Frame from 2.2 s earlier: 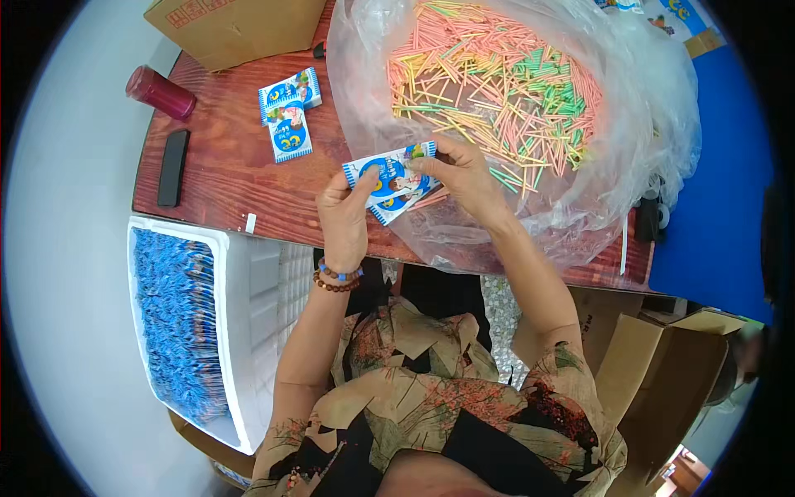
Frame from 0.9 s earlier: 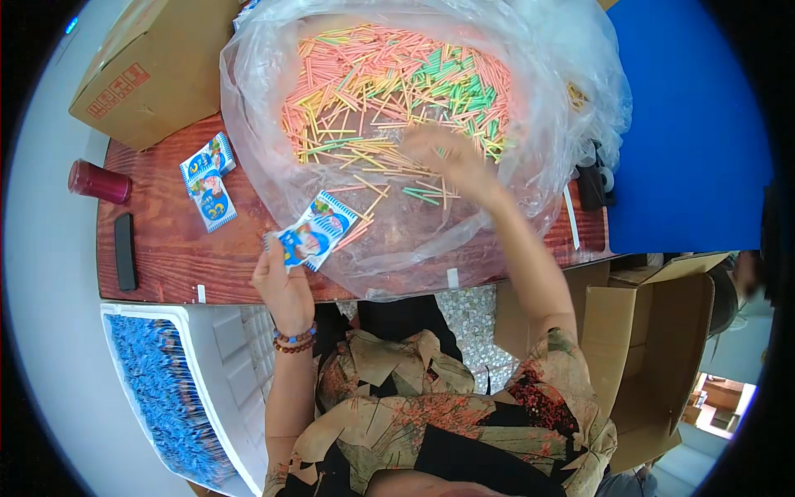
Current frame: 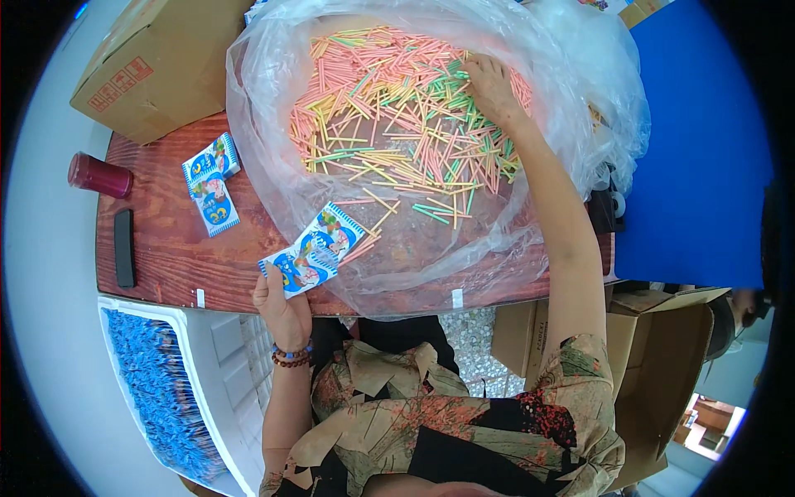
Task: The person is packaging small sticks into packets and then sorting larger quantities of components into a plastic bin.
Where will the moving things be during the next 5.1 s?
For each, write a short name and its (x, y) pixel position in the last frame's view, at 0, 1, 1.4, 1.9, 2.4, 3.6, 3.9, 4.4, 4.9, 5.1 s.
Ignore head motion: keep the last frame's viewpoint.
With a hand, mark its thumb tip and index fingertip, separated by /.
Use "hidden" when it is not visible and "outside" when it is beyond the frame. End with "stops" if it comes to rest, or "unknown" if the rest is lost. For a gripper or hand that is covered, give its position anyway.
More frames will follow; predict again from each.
blue and white candy packet: (298, 268) (297, 262) (294, 258) (321, 227) (329, 221) (328, 187) (332, 185) (290, 214) (220, 208) (216, 206)
bunch of green candy sticks: (457, 71) (393, 145) (391, 158) (384, 187) (375, 198) hidden hidden hidden hidden hidden
left hand: (267, 268)/(280, 260) (273, 261)/(283, 254) (266, 259)/(280, 252) (288, 228)/(309, 228) (297, 223)/(319, 217) (299, 199)/(316, 181) (281, 217)/(293, 197) (301, 230)/(298, 212) (226, 205)/(203, 204) (224, 209)/(196, 209)
right hand: (469, 85)/(464, 67) (379, 160)/(374, 154) (380, 166)/(370, 161) (391, 176)/(370, 161) (378, 193)/(356, 185) (370, 191)/(355, 173) (363, 186)/(351, 182) (319, 195)/(312, 198) (424, 178)/(429, 171) (373, 205)/(369, 183)

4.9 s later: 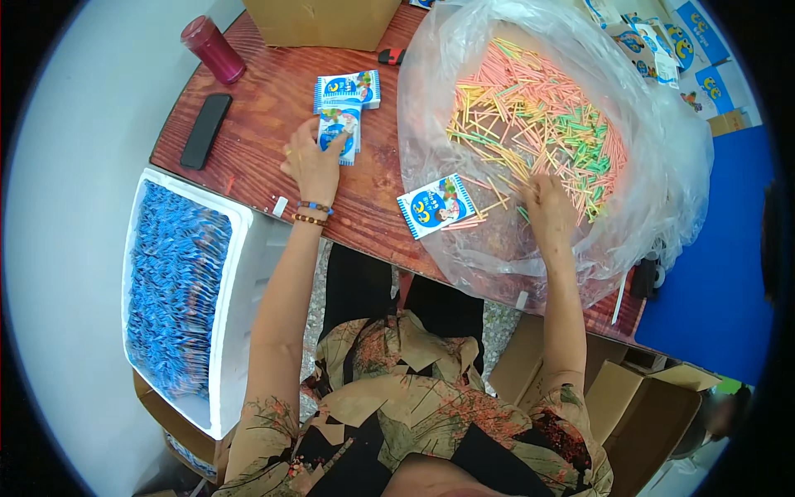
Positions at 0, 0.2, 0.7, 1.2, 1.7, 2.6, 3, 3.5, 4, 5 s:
blue and white candy packet: (436, 206) (436, 206) (456, 200) (465, 196) (486, 194) (538, 209) (518, 198) (506, 192) (504, 195) (499, 202)
bunch of green and yellow candy sticks: hidden hidden hidden hidden hidden hidden hidden hidden (579, 115) (522, 182)
left hand: (345, 134)/(319, 122) (339, 136)/(309, 124) (412, 199)/(401, 173) (409, 188)/(402, 179) (423, 178)/(428, 175) (426, 187)/(437, 191) (416, 195)/(430, 197) (411, 197)/(422, 197) unknown
right hand: (531, 189)/(535, 185) (488, 191)/(492, 172) (453, 177)/(456, 172) (453, 180)/(455, 172) (457, 178)/(454, 175) (464, 227)/(465, 205) (586, 134)/(586, 125) (572, 124)/(571, 110) (577, 112)/(578, 100) (505, 184)/(501, 177)

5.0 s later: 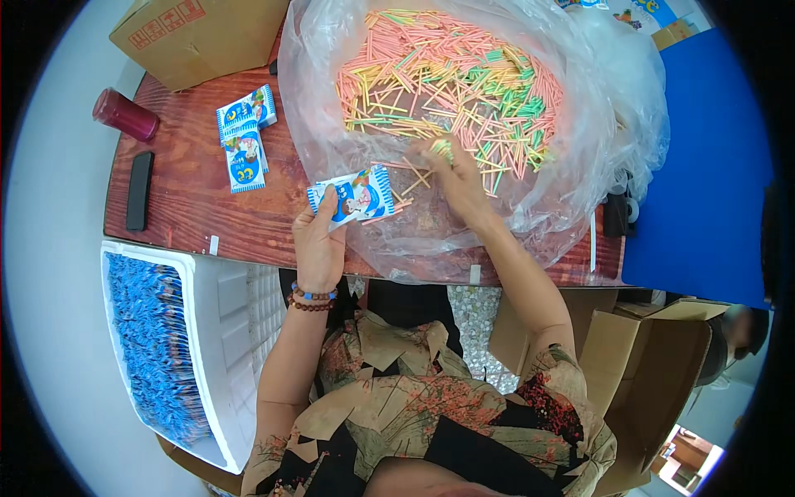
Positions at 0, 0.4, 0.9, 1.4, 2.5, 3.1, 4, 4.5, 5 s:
blue and white candy packet: (352, 198) (359, 187) (358, 190) (365, 176) (367, 163) (246, 160) stops
blue and white candy packet: (350, 220) (350, 220) (350, 220) (350, 220) (350, 220) (350, 220) (339, 204) (320, 189) (335, 200)
bunch of green and yellow candy sticks: (441, 150) (432, 154) (416, 162) (405, 166) hidden hidden hidden hidden hidden
left hand: (326, 193)/(339, 189) (333, 185)/(352, 185) (336, 184)/(351, 181) (343, 175)/(357, 165) (302, 188)/(284, 167) (237, 165)/(240, 165) (333, 192)/(313, 186) (330, 179)/(323, 181) (334, 183)/(336, 181)
right hand: (422, 158)/(417, 152) (437, 137)/(419, 125) (421, 147)/(409, 137) (431, 155)/(401, 115) (384, 178)/(380, 163) (393, 191)/(393, 192) (373, 180)/(382, 170) (375, 160)/(371, 154) (373, 182)/(369, 177)

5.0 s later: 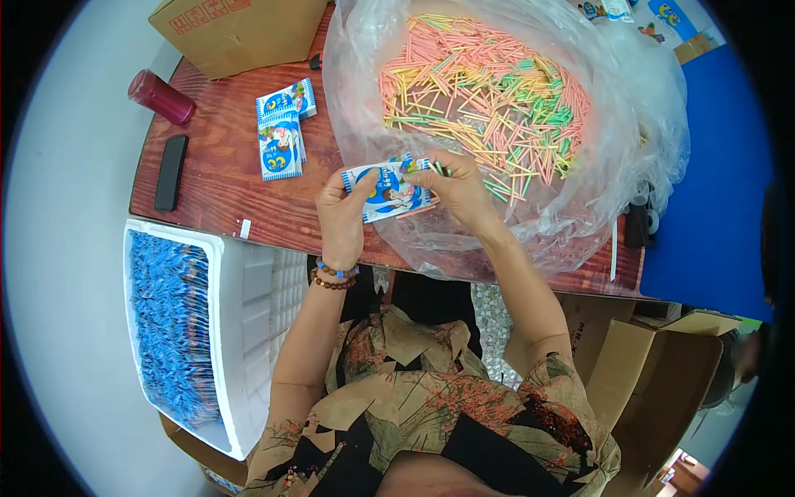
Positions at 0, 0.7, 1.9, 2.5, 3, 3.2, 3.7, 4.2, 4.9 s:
blue and white candy packet: (388, 181) (401, 183) (403, 179) (394, 185) (388, 189) (390, 189) (394, 185) (384, 187) (350, 175)
bunch of yellow candy sticks: hidden hidden hidden (541, 70) (467, 130) (477, 135) (485, 131) (447, 157) (369, 167)
left hand: (373, 175)/(375, 173) (371, 171)/(386, 174) (363, 181)/(377, 180) (359, 186)/(372, 182) (361, 189)/(371, 187) (360, 190)/(371, 186) (366, 180)/(379, 177) (361, 178)/(376, 175) (327, 173)/(349, 158)
right hand: (411, 177)/(407, 172) (432, 204)/(422, 188) (535, 82)/(528, 68) (529, 71)/(524, 68) (464, 138)/(459, 132) (466, 142)/(460, 135) (482, 128)/(469, 116) (458, 150)/(445, 129) (370, 155)/(358, 107)

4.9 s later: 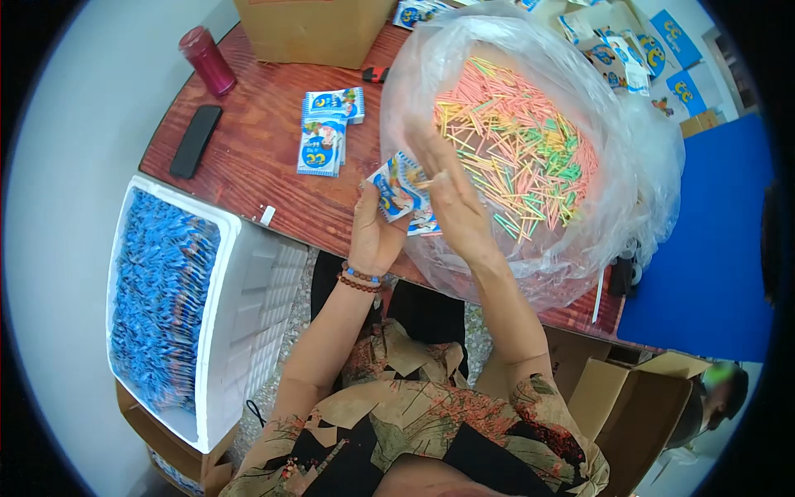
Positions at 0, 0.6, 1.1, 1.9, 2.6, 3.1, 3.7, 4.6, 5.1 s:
blue and white candy packet: (397, 185) (348, 173) (319, 150) stops
blue and white candy packet: (424, 222) (424, 222) (424, 222) (408, 187) (400, 205) (401, 214) stops
left hand: (366, 179)/(388, 170) (339, 177)/(349, 163) (304, 185)/(288, 173) (391, 191)/(384, 190) (390, 194)/(399, 194) (397, 192)/(411, 202) (394, 199)/(404, 211) (393, 202)/(404, 207) (394, 201)/(404, 204)
right hand: (432, 170)/(420, 126) (367, 177)/(367, 165) (330, 134)/(340, 125) (433, 186)/(431, 179) (442, 203)/(440, 203) (447, 235)/(442, 218) (528, 183)/(513, 163) (525, 199)/(522, 190) (536, 158)/(531, 153)

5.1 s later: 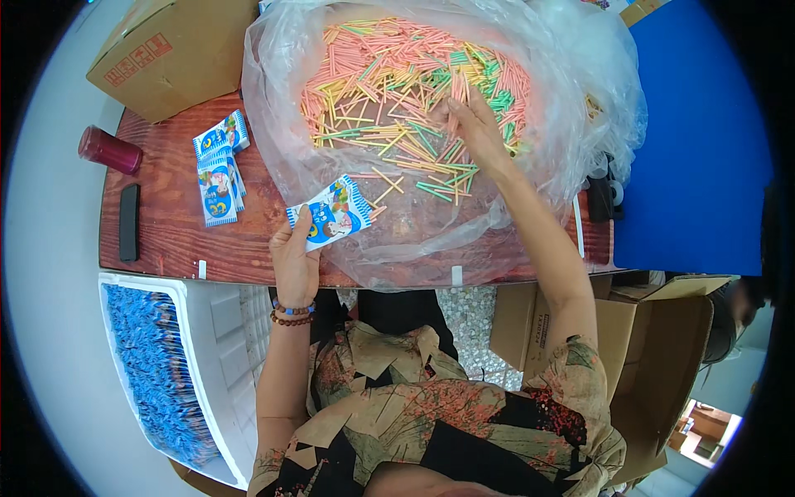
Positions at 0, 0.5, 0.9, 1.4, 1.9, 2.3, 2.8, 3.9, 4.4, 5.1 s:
blue and white candy packet: (329, 214) (326, 215) (326, 215) (327, 215) (335, 208) (323, 212) (301, 207) (218, 200) stops
blue and white candy packet: (335, 223) (335, 223) (335, 223) (335, 223) (335, 223) (335, 223) (335, 223) (335, 223) (333, 208) (307, 205)
bunch of pink candy sticks: (458, 94) (435, 118) (447, 120) (431, 116) (406, 153) (373, 178) hidden hidden hidden hidden
left hand: (301, 214)/(313, 212) (301, 215)/(313, 211) (302, 215)/(312, 210) (301, 214)/(313, 211) (304, 206)/(325, 203) (297, 213)/(318, 205) (282, 209)/(300, 194) (248, 236)/(235, 226) (312, 211)/(295, 211) (296, 207)/(299, 199)
right hand: (448, 103)/(443, 99) (422, 129)/(421, 119) (432, 124)/(433, 118) (423, 117)/(421, 121) (423, 126)/(397, 120) (381, 162)/(362, 151) (317, 200)/(305, 165) (238, 175)/(245, 170) (349, 185)/(353, 166) (336, 194)/(334, 193)

